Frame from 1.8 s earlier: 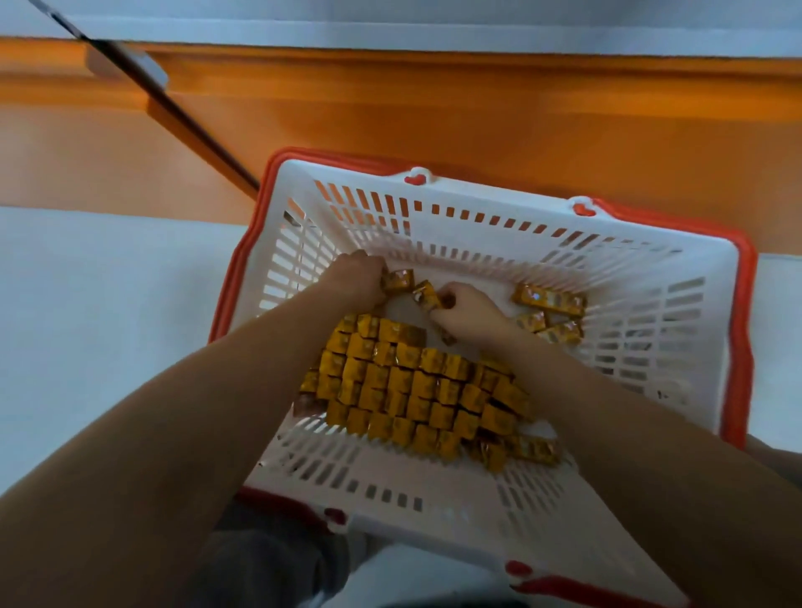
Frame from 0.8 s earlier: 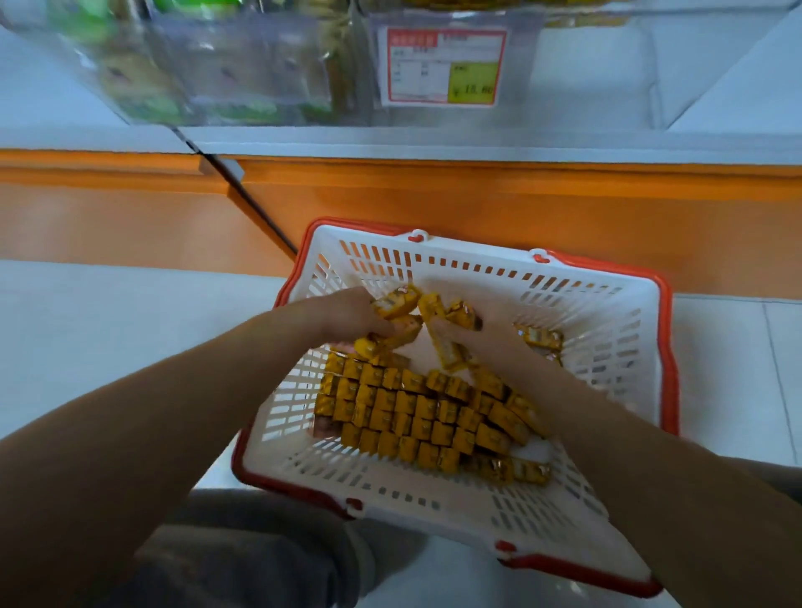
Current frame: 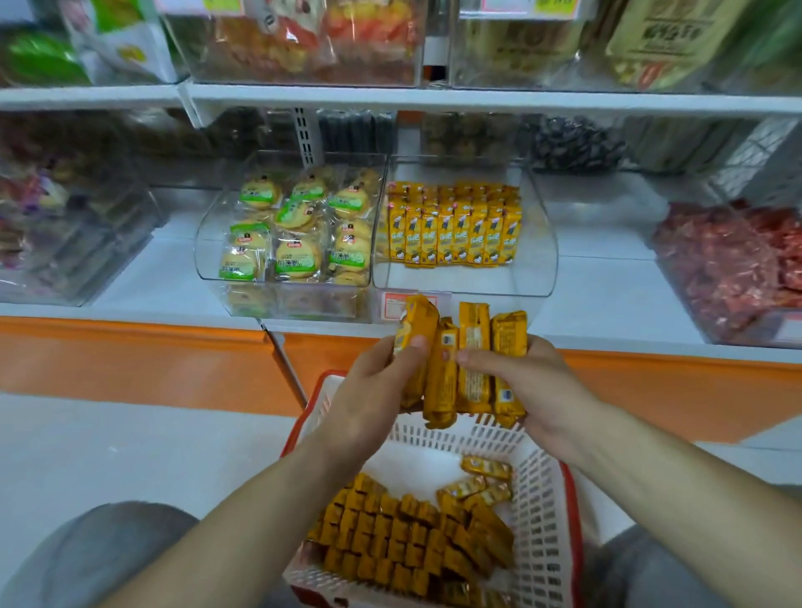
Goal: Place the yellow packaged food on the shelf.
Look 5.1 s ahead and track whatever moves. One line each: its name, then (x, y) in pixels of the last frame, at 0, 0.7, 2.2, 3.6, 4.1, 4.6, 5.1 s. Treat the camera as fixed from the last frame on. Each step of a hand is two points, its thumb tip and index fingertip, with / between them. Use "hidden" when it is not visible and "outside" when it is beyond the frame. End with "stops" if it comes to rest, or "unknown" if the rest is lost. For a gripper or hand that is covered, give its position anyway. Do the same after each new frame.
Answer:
yellow snack pack: (509, 366) (458, 312) (441, 229) (396, 239) stops
yellow snack pack: (474, 357) (416, 313) (355, 295) (411, 280) (419, 277) (423, 235) (416, 248)
yellow snack pack: (441, 374) (388, 331) (335, 291) (375, 295) (358, 291) (339, 287) (353, 292)
yellow snack pack: (415, 345) (354, 313) (306, 275) (344, 277) (327, 275) (309, 272) (326, 277)
left hand: (420, 334)/(442, 343) (384, 307)/(385, 302) (347, 267)/(337, 265) (391, 280)/(388, 275) (374, 283)/(363, 273) (354, 280)/(342, 266) (358, 285)/(350, 274)
right hand: (449, 356)/(452, 343) (423, 309)/(416, 298) (437, 236)/(449, 210) (418, 286)/(393, 265) (413, 277)/(409, 261) (420, 235)/(424, 208) (413, 232)/(421, 202)

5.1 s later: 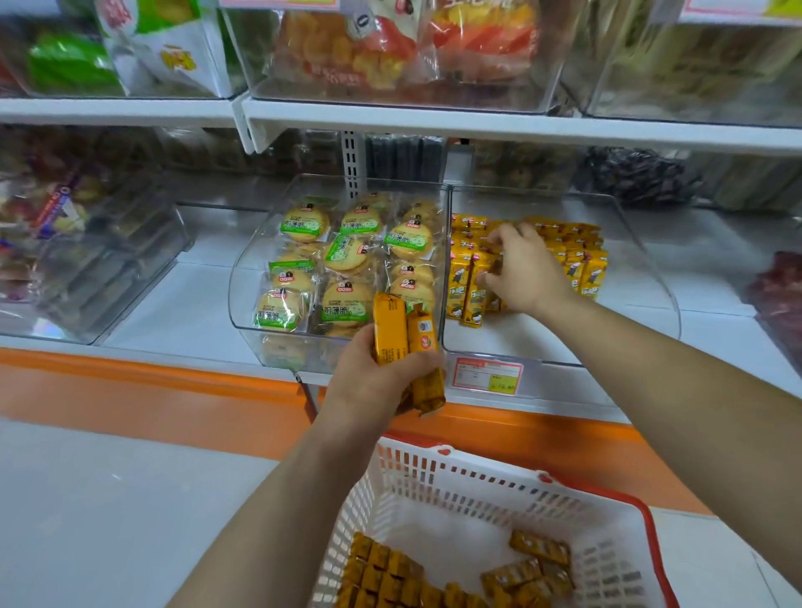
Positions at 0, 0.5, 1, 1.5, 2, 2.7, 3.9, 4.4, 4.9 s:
yellow snack pack: (476, 291) (517, 342) (517, 342) (517, 342) (519, 345) (613, 303) (481, 282) (476, 285) (476, 288)
yellow snack pack: (425, 360) (480, 373) (509, 366) (651, 272) (666, 279) (634, 286) (501, 278) (495, 284) (493, 294)
yellow snack pack: (391, 338) (444, 358) (427, 350) (469, 320) (552, 307) (541, 262) (410, 307) (426, 308) (424, 301)
left hand: (434, 353)/(419, 335) (483, 378)/(476, 346) (460, 364)/(461, 338) (499, 324)/(482, 295) (564, 351)/(550, 303) (589, 271)/(596, 236) (428, 312)/(406, 276) (443, 312)/(427, 272) (444, 304)/(430, 270)
right hand: (479, 276)/(490, 240) (485, 389)/(485, 329) (521, 385)/(500, 340) (654, 278)/(670, 212) (690, 276)/(692, 239) (652, 276)/(634, 260) (477, 282)/(497, 263) (470, 293)/(502, 250) (472, 308)/(473, 233)

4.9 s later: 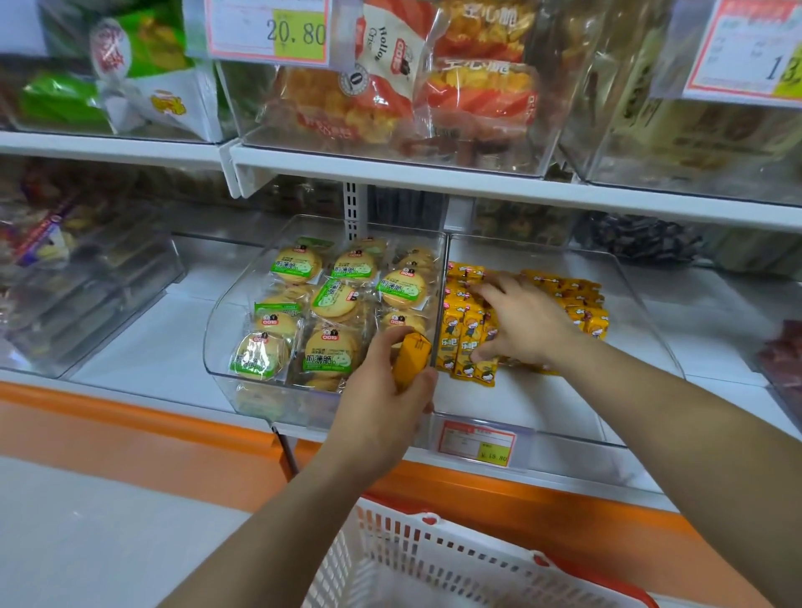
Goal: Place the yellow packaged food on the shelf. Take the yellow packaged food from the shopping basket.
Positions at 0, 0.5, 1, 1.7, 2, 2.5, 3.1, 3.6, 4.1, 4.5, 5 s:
yellow snack pack: (411, 359) (405, 362) (399, 357) (526, 403) (533, 401) (531, 393) (521, 346) (512, 346) (516, 349) stops
left hand: (433, 363)/(419, 325) (424, 363)/(415, 331) (421, 360)/(403, 322) (535, 446)/(509, 394) (545, 442)/(520, 401) (493, 386)/(482, 348) (473, 411)/(424, 356) (472, 408)/(424, 355) (450, 391)/(420, 339) outside/(406, 587) outside/(378, 607)
right hand: (465, 363)/(470, 283) (465, 360)/(471, 286) (468, 352)/(480, 279) (560, 413)/(556, 376) (567, 394)/(562, 354) (527, 394)/(545, 330) (527, 343)/(540, 324) (517, 346)/(530, 337) (534, 354)/(548, 347) outside/(488, 600) outside

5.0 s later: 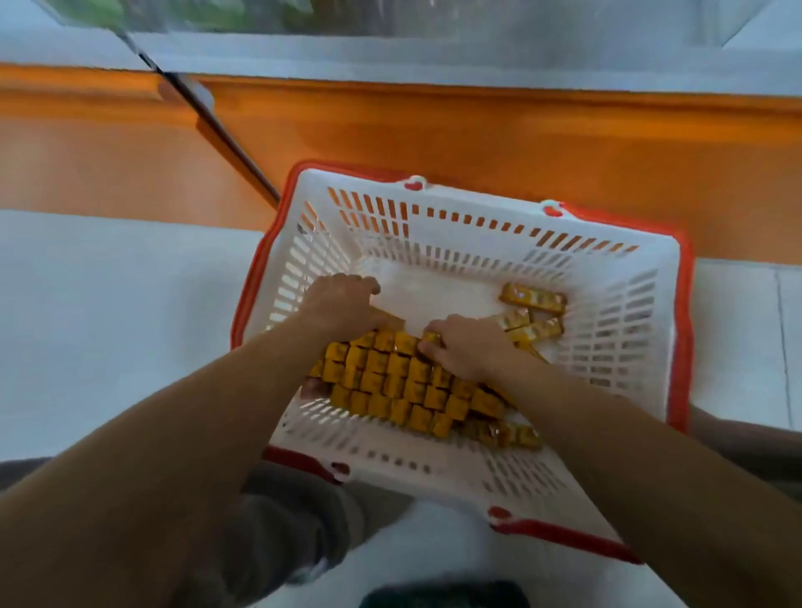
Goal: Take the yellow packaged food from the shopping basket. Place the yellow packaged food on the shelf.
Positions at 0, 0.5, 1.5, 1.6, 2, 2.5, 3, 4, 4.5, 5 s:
yellow snack pack: hidden hidden (535, 209) (566, 141) outside outside outside outside outside outside
yellow snack pack: hidden hidden (524, 243) (549, 193) (522, 8) outside outside outside outside outside
yellow snack pack: hidden hidden (407, 219) (410, 154) outside outside outside outside outside outside
yellow snack pack: hidden hidden (380, 236) (378, 190) outside outside outside outside outside outside
left hand: (394, 316)/(377, 289) (416, 330)/(407, 315) (405, 197)/(417, 194) (430, 155)/(446, 130) outside outside outside outside outside outside
right hand: (416, 342)/(429, 334) (438, 355)/(432, 354) (540, 201)/(509, 213) (593, 142)/(543, 148) outside outside unknown

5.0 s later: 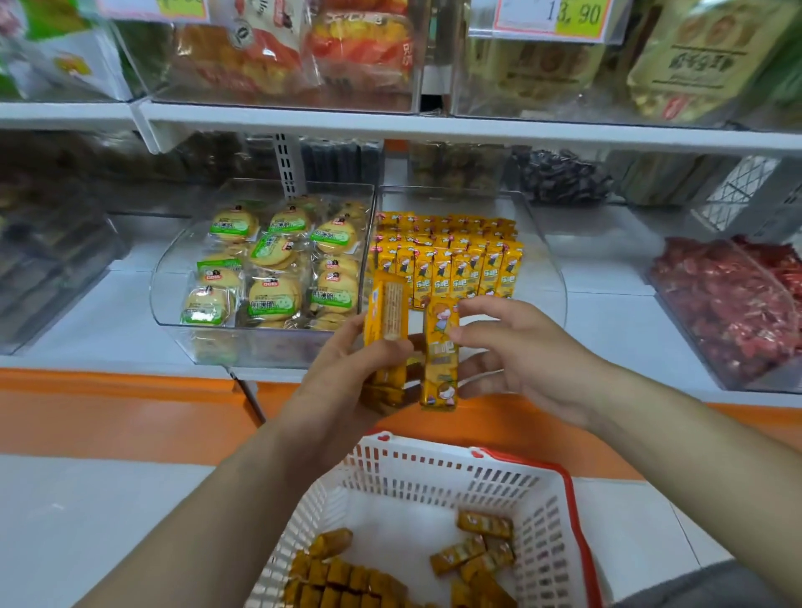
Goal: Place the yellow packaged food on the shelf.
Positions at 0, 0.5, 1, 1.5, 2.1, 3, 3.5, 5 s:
yellow snack pack: (440, 352) (491, 308) (484, 272) (476, 279) (484, 279) stops
yellow snack pack: (392, 332) (396, 332) (386, 316) (384, 320) (444, 344) (465, 338) (521, 273) (515, 283)
yellow snack pack: (376, 338) (375, 339) (365, 323) (365, 322) (414, 343) (396, 345) (394, 338) (447, 337)
left hand: (414, 357)/(410, 318) (426, 357)/(394, 309) (408, 342)/(376, 293) (409, 338)/(377, 294) (479, 382)/(432, 312) (441, 342)/(419, 316) (410, 341)/(411, 317) (460, 356)/(443, 321)
right hand: (442, 333)/(442, 311) (503, 292)/(505, 269) (492, 271)/(488, 248) (483, 269)/(475, 247) (428, 337)/(435, 308) (485, 328)/(474, 301) (523, 266)/(524, 247) (476, 318)/(470, 310)

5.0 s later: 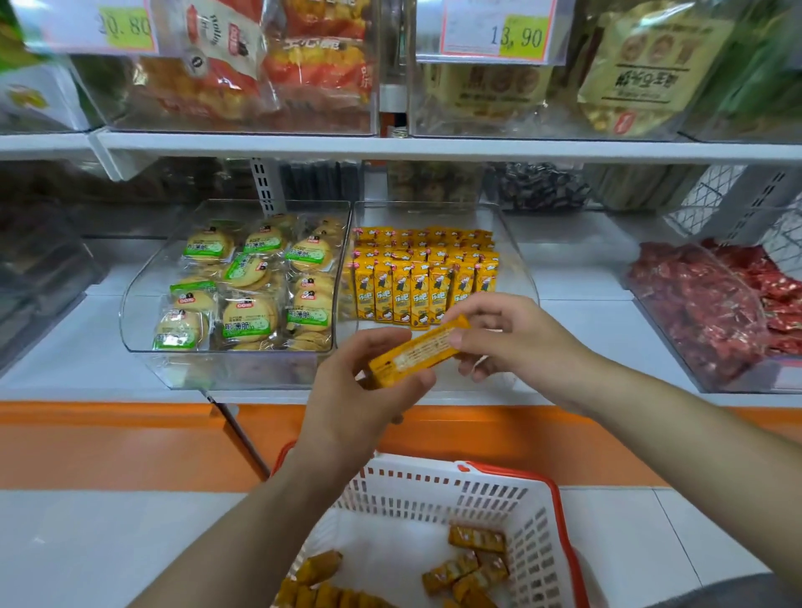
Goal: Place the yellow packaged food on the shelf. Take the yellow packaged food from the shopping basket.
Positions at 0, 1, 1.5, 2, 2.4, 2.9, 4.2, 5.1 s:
yellow snack pack: (417, 353) (500, 283) (493, 258) (472, 280) (471, 295) (472, 302) hidden hidden
bunch of yellow snack packs: hidden hidden hidden hidden hidden (369, 607) (374, 588) (380, 545)
bunch of yellow snack packs: (467, 562) (467, 562) (467, 562) (467, 562) (467, 562) (467, 562) (431, 600) (421, 540)
left hand: (430, 373)/(412, 339) (434, 327)/(429, 311) (466, 295)/(465, 257) (453, 288)/(447, 254) (457, 287)/(445, 250) (381, 504)/(380, 489) (377, 566)/(376, 557) (392, 549)/(381, 531)
right hand: (445, 334)/(439, 326) (505, 272)/(511, 247) (499, 254)/(496, 227) (467, 274)/(463, 255) (467, 274)/(472, 260) (426, 477)/(429, 461) (428, 601)/(438, 581) (413, 543)/(410, 533)

